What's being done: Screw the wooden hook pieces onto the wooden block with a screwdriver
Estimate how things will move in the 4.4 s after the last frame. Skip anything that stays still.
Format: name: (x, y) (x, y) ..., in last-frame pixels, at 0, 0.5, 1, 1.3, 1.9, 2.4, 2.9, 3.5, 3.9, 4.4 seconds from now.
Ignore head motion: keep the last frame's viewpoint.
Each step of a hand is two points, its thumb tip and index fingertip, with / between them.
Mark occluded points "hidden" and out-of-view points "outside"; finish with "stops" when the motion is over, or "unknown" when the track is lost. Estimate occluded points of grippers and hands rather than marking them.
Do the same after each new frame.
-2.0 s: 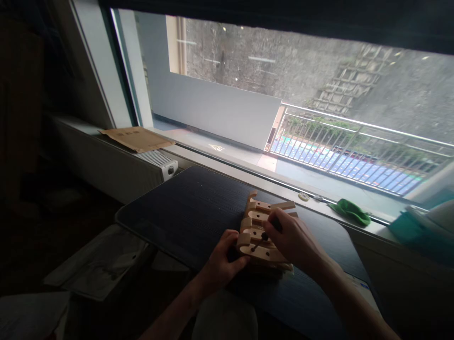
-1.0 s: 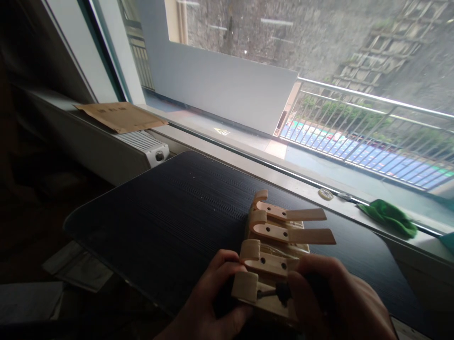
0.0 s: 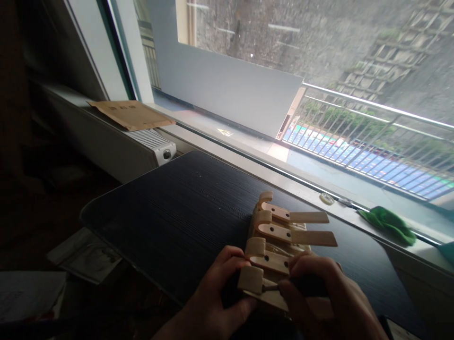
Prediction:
wooden block with hooks: (279, 257) (279, 258) (280, 267) (280, 270) (280, 275) (281, 273) (269, 248) (260, 268) outside outside
black-handled screwdriver: (291, 285) (292, 273) (286, 289) (288, 291) hidden hidden hidden hidden outside outside
left hand: (249, 302)/(254, 275) (247, 303)/(255, 278) (250, 303)/(254, 284) (253, 304)/(255, 287) (247, 300)/(252, 281) (242, 301)/(246, 270) (276, 188)/(270, 184) (217, 304)/(206, 264) outside/(384, 333) outside/(364, 307)
right hand: (288, 278)/(296, 275) (284, 263)/(290, 262) (285, 279)/(293, 282) (289, 301)/(294, 306) (290, 299)/(287, 308) (277, 300)/(289, 294) (289, 309)/(281, 300) outside outside outside

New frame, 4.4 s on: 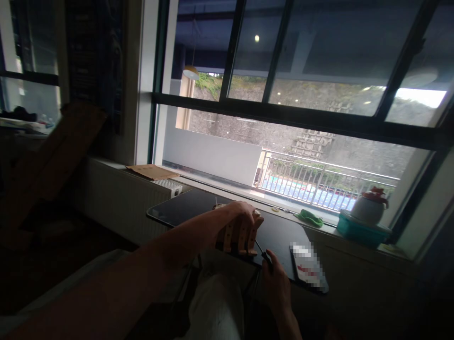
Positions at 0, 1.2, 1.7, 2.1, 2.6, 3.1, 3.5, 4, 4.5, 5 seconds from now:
black-handled screwdriver: (265, 255) (264, 256) (263, 256) (265, 255) (261, 250) (263, 252) (261, 249) (260, 246) (264, 248) (261, 247)
left hand: (260, 211)/(258, 209) (226, 238)/(225, 224) (225, 237)/(222, 221) (227, 238)/(226, 222) (226, 238)/(227, 223) (227, 239)/(228, 222) (226, 240)/(228, 223) (226, 229)/(228, 227) (225, 238)/(227, 225) (258, 195)/(258, 194)
right hand: (267, 261)/(267, 251) (266, 259)/(262, 249) (266, 261)/(264, 253) (267, 259)/(264, 249) (265, 257)/(260, 248) (265, 253)/(263, 248) (261, 251)/(259, 250) (261, 253)/(257, 247) (265, 250)/(265, 244) (265, 254)/(261, 246)

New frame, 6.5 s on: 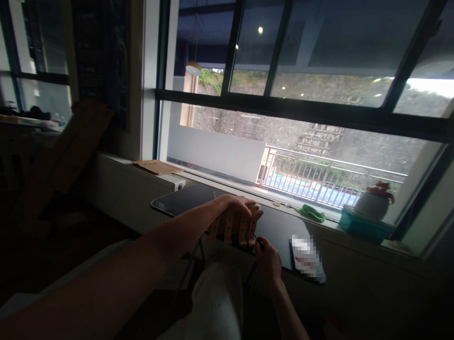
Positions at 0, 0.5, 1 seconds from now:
left hand: (250, 209)/(250, 205) (249, 211)/(250, 207) (250, 220)/(257, 203)

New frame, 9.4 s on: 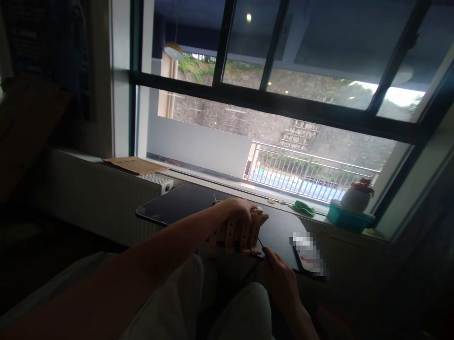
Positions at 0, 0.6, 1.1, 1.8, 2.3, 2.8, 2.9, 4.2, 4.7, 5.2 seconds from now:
wooden block with hooks: (237, 230) (237, 229) (237, 230) (237, 229) (237, 230) (235, 229) (236, 229) (235, 213) stops
black-handled screwdriver: (266, 254) (261, 251) (260, 251) (261, 250) (263, 250) (266, 249) (262, 248) (259, 236) (257, 235) (256, 232)
left hand: (250, 228)/(259, 208) (250, 227)/(259, 208) (250, 227)/(259, 208) (250, 228)/(260, 209) (255, 219)/(254, 215) (253, 219)/(254, 214) (253, 218)/(253, 212) (260, 210)/(259, 207) stops
right hand: (267, 258)/(262, 248) (267, 262)/(259, 249) (265, 263)/(258, 250) (266, 262)/(259, 249) (266, 258)/(260, 247) (267, 250)/(264, 244) (264, 254)/(260, 245) (262, 240)/(257, 237) (263, 242)/(255, 234) (262, 240)/(254, 231)

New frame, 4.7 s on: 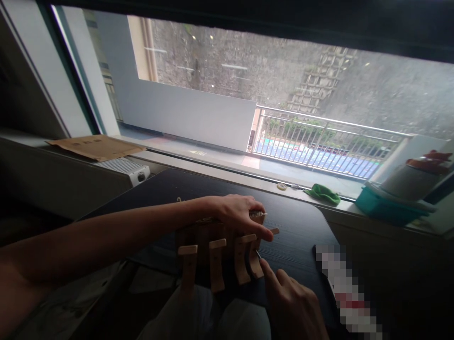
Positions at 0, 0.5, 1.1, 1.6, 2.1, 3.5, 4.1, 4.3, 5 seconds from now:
black-handled screwdriver: (264, 265) (262, 262) (268, 263) (265, 258) (273, 262) (271, 261) (272, 260) (268, 257) (266, 254)
left hand: (273, 239)/(265, 217) (273, 239)/(263, 219) (274, 235)/(264, 216) (274, 237)/(265, 217) (275, 232)/(263, 216) stops
right hand: (275, 283)/(260, 262) (273, 279)/(259, 259) (267, 268)/(263, 256) (269, 265)/(260, 256) (283, 274)/(268, 256) (272, 268)/(264, 255) (270, 260)/(264, 254) (277, 268)/(264, 254) (271, 263)/(260, 251)

